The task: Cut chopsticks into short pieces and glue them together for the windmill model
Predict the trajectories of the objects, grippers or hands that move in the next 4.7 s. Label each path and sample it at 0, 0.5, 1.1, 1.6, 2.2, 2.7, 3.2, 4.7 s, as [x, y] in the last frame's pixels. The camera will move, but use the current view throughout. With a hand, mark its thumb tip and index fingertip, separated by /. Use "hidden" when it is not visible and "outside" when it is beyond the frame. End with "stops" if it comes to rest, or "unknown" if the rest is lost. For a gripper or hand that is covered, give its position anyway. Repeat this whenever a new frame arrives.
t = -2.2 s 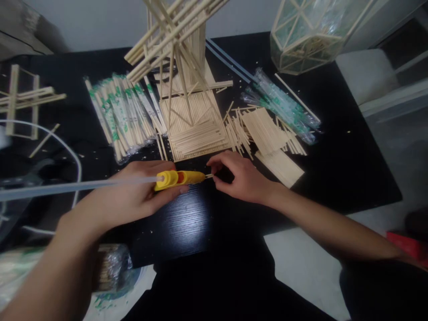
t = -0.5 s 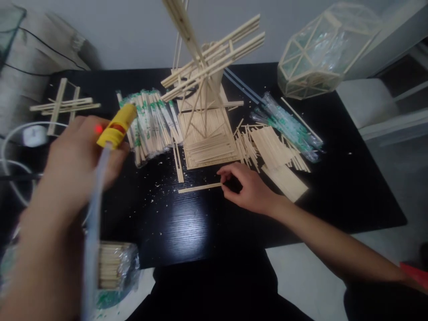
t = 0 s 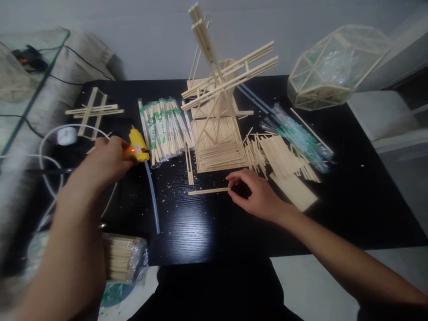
glued pair of chopstick pieces: [209, 191] [209, 190] [218, 189] stops
left hand: [138, 157]/[127, 148] [195, 178]/[195, 176] [215, 190]/[212, 196] [214, 191]/[212, 195] [217, 190]/[215, 193] stops

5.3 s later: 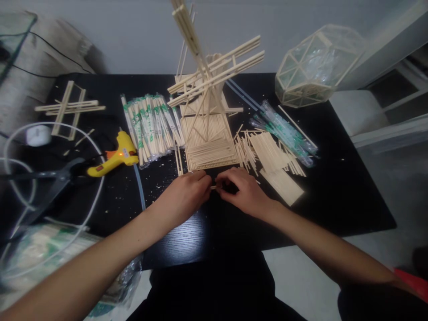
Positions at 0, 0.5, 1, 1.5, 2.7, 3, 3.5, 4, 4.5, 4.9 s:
glued pair of chopstick pieces: [212, 187] [212, 187] [213, 188] [206, 188] [209, 189] [208, 189] [207, 188] [209, 187] [213, 178] [214, 171]
left hand: [209, 189]/[206, 193] [209, 189]/[206, 193] [210, 188]/[206, 193] [202, 191]/[201, 190] [206, 190]/[199, 191] [206, 191]/[202, 190] [205, 192]/[201, 188] [203, 188]/[199, 189] [208, 183]/[205, 183] [206, 181]/[204, 178]
right hand: [220, 187]/[217, 185] [220, 187]/[218, 185] [220, 187]/[217, 185] [222, 188]/[217, 181] [222, 188]/[218, 184] [223, 188]/[219, 184] [222, 186]/[217, 184] [225, 180]/[219, 176] [226, 177]/[225, 174] [234, 168]/[232, 170]

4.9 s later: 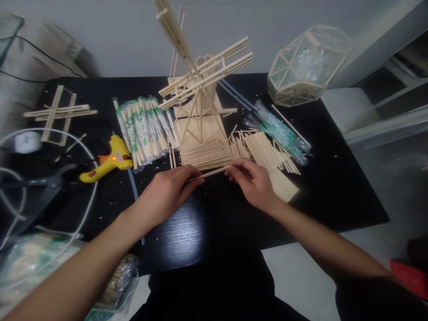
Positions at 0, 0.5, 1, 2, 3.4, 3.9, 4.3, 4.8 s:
left hand: [201, 183]/[199, 180] [196, 176]/[195, 172] [200, 179]/[199, 177] [200, 179]/[199, 180] [201, 184]/[202, 185] [204, 180]/[201, 185] stops
right hand: [229, 168]/[227, 170] [228, 170]/[227, 167] [222, 180]/[221, 174] [222, 173]/[222, 175] [222, 175]/[224, 177] [222, 174]/[222, 178] [221, 178]/[222, 176] [225, 173]/[248, 181]

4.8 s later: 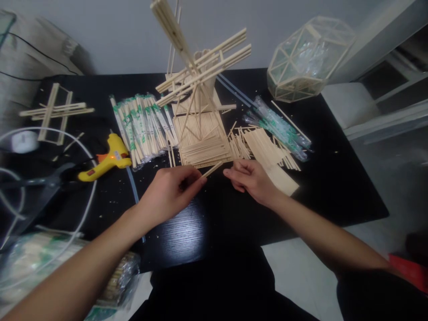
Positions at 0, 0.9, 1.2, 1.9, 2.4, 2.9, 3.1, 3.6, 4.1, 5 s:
glued pair of chopstick pieces: [207, 173] [201, 165] [182, 150] [174, 150] [175, 150] [177, 151] [179, 151] [179, 152] [181, 151] [182, 154]
left hand: [204, 181]/[200, 186] [200, 174]/[189, 188] [184, 160]/[177, 175] [178, 156]/[166, 176] [178, 156]/[166, 176] [179, 156]/[167, 175] [180, 157]/[170, 175] [179, 158]/[169, 175] [181, 159]/[172, 175] [183, 161]/[175, 177]
right hand: [225, 170]/[248, 178] [231, 167]/[255, 184] [241, 184]/[235, 187] [202, 272]/[192, 267] [200, 239]/[195, 241] [195, 228]/[190, 224] [191, 242]/[181, 244] [188, 225]/[176, 237] [223, 202]/[221, 233] [234, 179]/[223, 186]

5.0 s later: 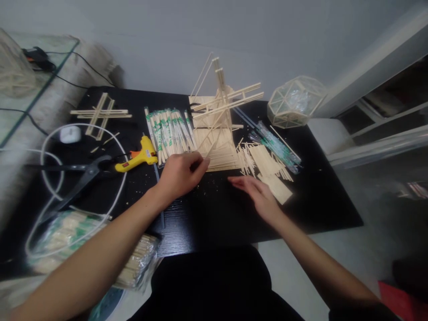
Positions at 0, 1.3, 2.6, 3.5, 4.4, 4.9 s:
yellow hot glue gun: [142, 155] [142, 155] [142, 155] [150, 146] [147, 143] [166, 149]
glued pair of chopstick pieces: [207, 155] [224, 166] [236, 181] [245, 185] stops
left hand: [208, 160]/[199, 173] [219, 175]/[214, 182] [200, 157]/[191, 167] [152, 144]/[147, 140] [149, 152]/[139, 143] [164, 161]/[162, 147]
right hand: [246, 178]/[234, 185] [223, 168]/[224, 171] [231, 167]/[235, 165] [226, 166]/[224, 170] [234, 155]/[242, 136] [237, 151]/[246, 136]

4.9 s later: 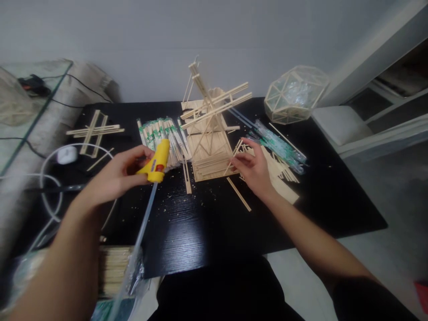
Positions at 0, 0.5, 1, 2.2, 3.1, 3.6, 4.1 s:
yellow hot glue gun: [157, 162] [164, 164] [175, 168] [203, 183] [179, 165] stops
single short chopstick piece: [232, 159] [232, 159] [220, 173] [228, 169] [219, 181] stops
left hand: [153, 177]/[153, 161] [173, 173]/[172, 175] [184, 175]/[186, 176] [207, 192]/[204, 190] [186, 169]/[180, 180] [187, 170]/[183, 178] [188, 170]/[187, 175]
right hand: [232, 157]/[241, 140] [230, 159]/[239, 140] [219, 178]/[221, 153] [228, 169]/[231, 148] [218, 183]/[218, 159] stops

